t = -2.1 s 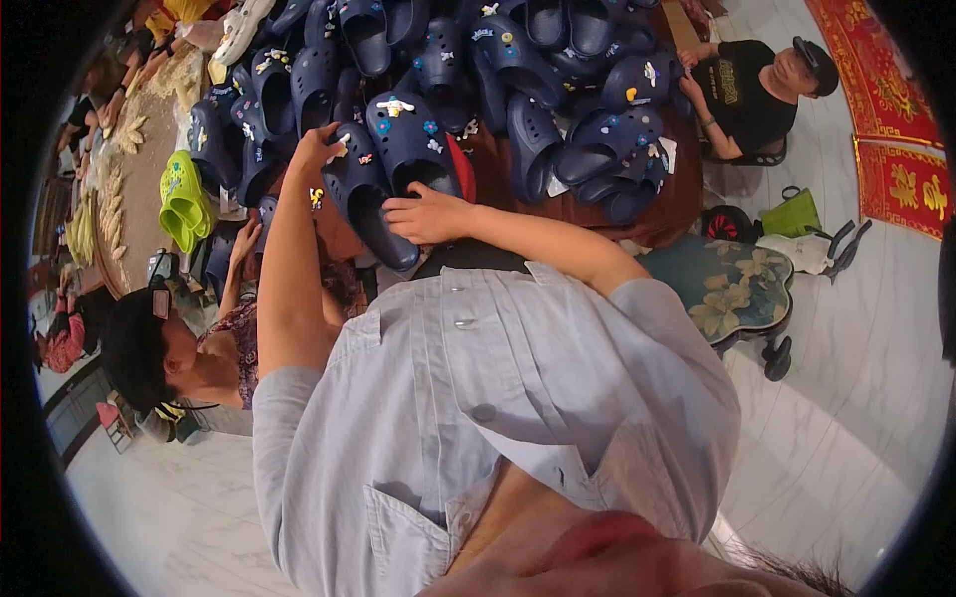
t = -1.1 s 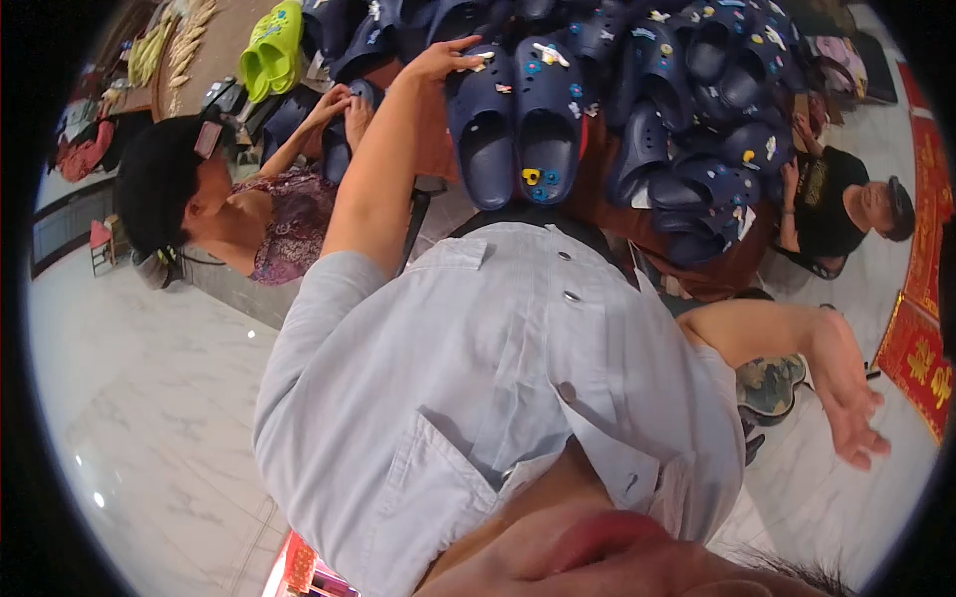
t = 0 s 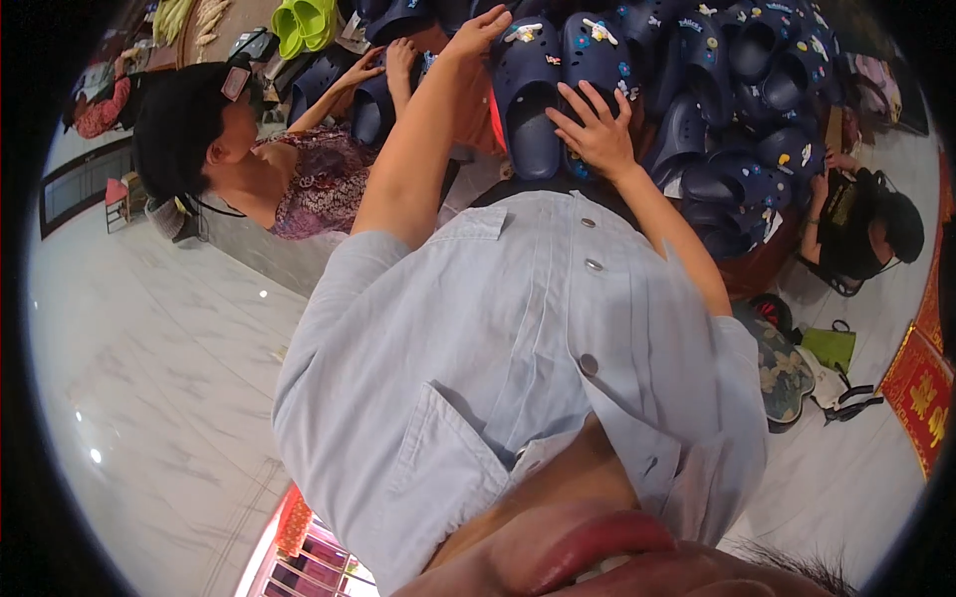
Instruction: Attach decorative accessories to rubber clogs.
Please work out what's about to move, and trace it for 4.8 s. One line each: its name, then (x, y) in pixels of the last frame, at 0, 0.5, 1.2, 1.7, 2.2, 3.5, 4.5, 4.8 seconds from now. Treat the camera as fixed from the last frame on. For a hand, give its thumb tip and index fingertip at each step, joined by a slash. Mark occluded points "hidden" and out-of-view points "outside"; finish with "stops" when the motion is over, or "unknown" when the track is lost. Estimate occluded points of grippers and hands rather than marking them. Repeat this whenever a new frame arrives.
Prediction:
yellow heart charm: (570, 152) (570, 152) hidden hidden (577, 120) (530, 102) (500, 59) (499, 64)
left hand: (506, 20)/(503, 9) (532, 28)/(525, 7) (567, 158)/(578, 151) (567, 153)/(576, 145) (576, 124)/(583, 116) (537, 105)/(533, 99) (503, 57)/(498, 48) (500, 60)/(489, 34)
right hand: (559, 133)/(553, 115) (561, 132)/(549, 114) (654, 128)/(663, 111) (644, 122)/(650, 105) (610, 124)/(611, 106) (546, 123)/(547, 108) (550, 145)/(546, 124) (547, 150)/(543, 128)

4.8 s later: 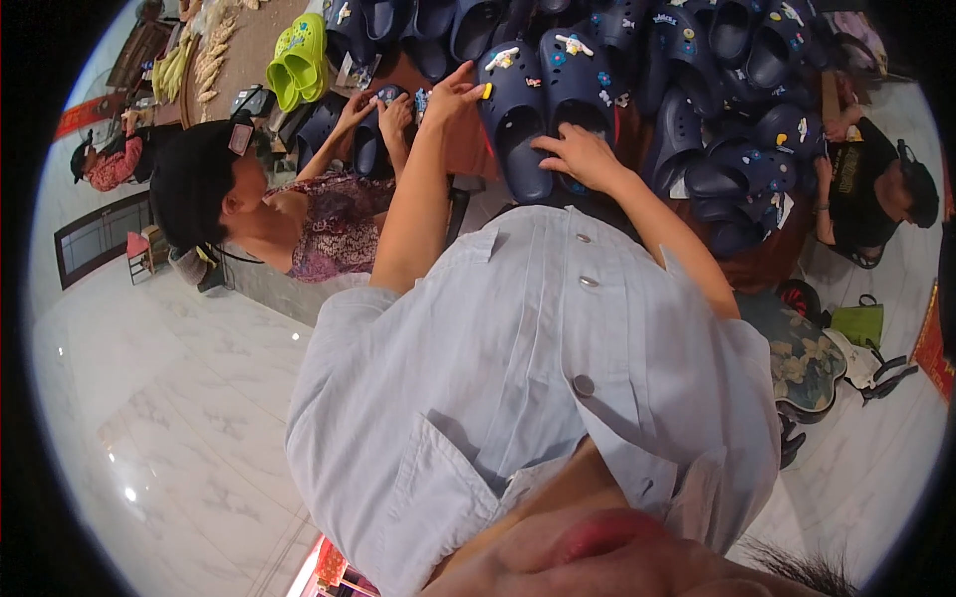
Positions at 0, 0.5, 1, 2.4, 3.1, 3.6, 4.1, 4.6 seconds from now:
left hand: (485, 87)/(471, 63) (482, 86)/(472, 61) (483, 92)/(481, 87) (475, 108)/(489, 91) (465, 98)/(467, 74) (570, 165)/(579, 156) (584, 172)/(596, 161) (589, 169)/(598, 155)
right hand: (544, 169)/(536, 148) (541, 169)/(534, 147) (539, 170)/(532, 147) (542, 168)/(532, 147) (574, 143)/(562, 117) (623, 141)/(620, 129) (618, 146)/(616, 133) (613, 150)/(611, 139)

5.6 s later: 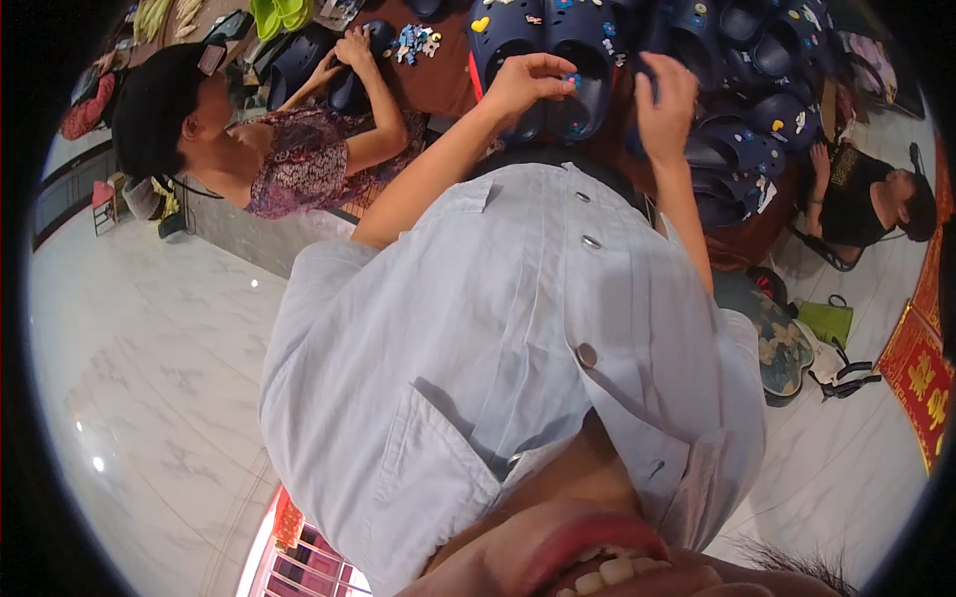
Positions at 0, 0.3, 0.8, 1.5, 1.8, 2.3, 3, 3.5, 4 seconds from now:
round blue charm: (575, 81) (491, 53) hidden hidden hidden hidden hidden hidden hidden
left hand: (571, 86)/(572, 73) (486, 55)/(489, 49) (477, 33)/(477, 35) (500, 61)/(487, 41) (498, 67)/(491, 48) (492, 63)/(490, 46) (498, 49)/(491, 42) (494, 49)/(488, 33) (499, 54)/(485, 36)
right hand: (644, 78)/(648, 59) (556, 105)/(543, 86) (535, 95)/(536, 83) (534, 98)/(532, 84) (533, 99)/(530, 88) (531, 99)/(527, 87) (537, 93)/(530, 78) (584, 104)/(578, 90) (576, 117)/(568, 106)

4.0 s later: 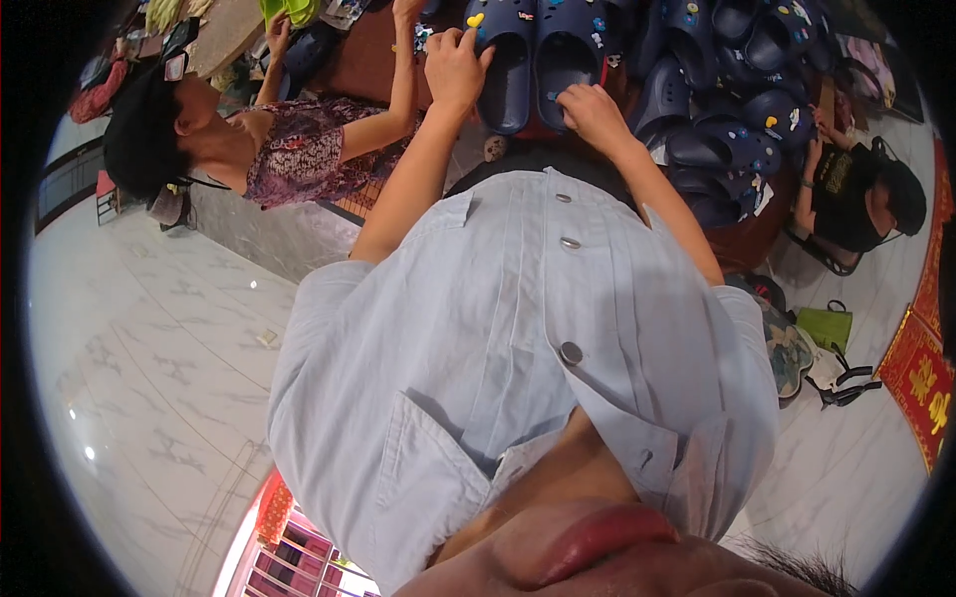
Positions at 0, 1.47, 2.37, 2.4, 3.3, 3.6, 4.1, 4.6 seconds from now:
left hand: (490, 51)/(476, 34) (548, 83)/(555, 63) (546, 83)/(551, 64) (545, 84)/(550, 64) (482, 52)/(487, 43) (460, 50)/(463, 39) (542, 41)/(540, 16) (549, 49)/(561, 20)
right hand: (566, 112)/(558, 102) (551, 19)/(542, 11) (562, 43)/(552, 17) (568, 45)/(562, 20) (621, 72)/(621, 68) (610, 47)/(612, 42) outside outside

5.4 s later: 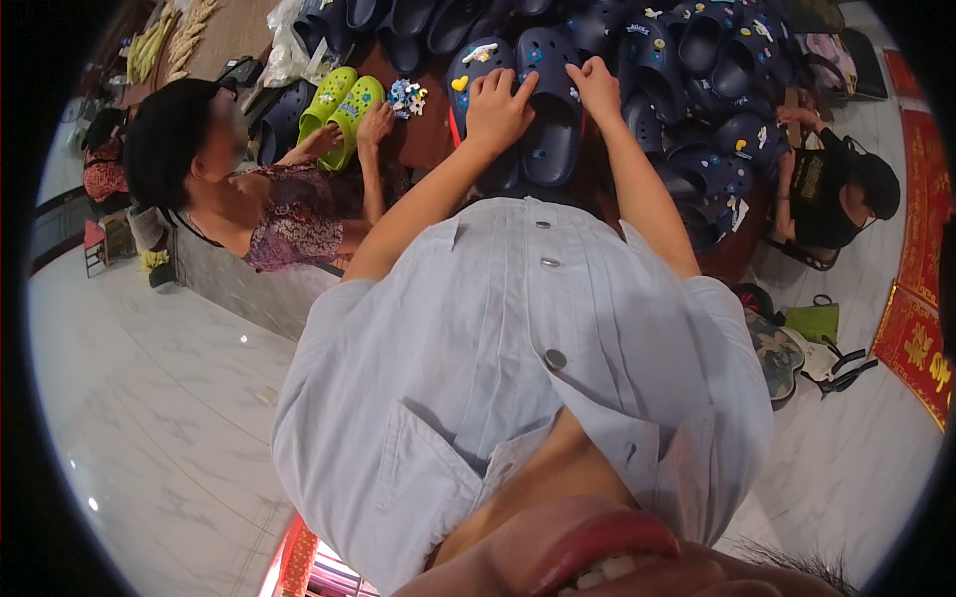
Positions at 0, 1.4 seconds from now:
left hand: (529, 106)/(538, 77) (519, 66)/(512, 61)
right hand: (568, 69)/(586, 75) (588, 92)/(579, 96)

